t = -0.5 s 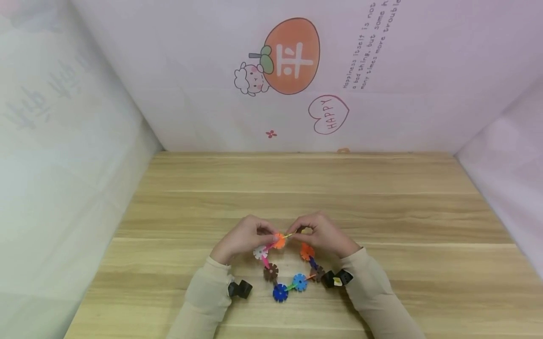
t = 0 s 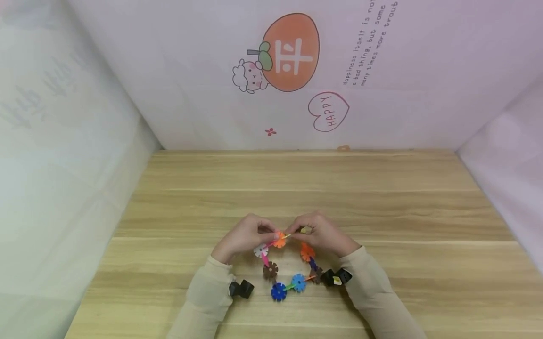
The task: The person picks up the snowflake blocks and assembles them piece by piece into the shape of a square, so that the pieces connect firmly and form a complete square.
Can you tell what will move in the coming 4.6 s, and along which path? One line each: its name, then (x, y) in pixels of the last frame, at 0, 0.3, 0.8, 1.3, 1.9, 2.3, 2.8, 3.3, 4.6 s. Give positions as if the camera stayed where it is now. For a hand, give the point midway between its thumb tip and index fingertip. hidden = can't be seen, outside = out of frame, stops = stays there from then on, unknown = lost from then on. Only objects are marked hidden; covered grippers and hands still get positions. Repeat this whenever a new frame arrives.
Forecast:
colorful snowflake block square: (289, 263) (289, 262) (288, 262) (287, 263) (287, 262) (286, 261) (285, 264) (282, 261) (303, 230)
left hand: (284, 238) (285, 238) (285, 238) (289, 239) (292, 239) (293, 239) (293, 242) (295, 238) (277, 212)
right hand: (293, 238) (295, 235) (307, 227) (303, 234) (301, 230) (301, 230) (298, 232) (297, 232) (327, 208)

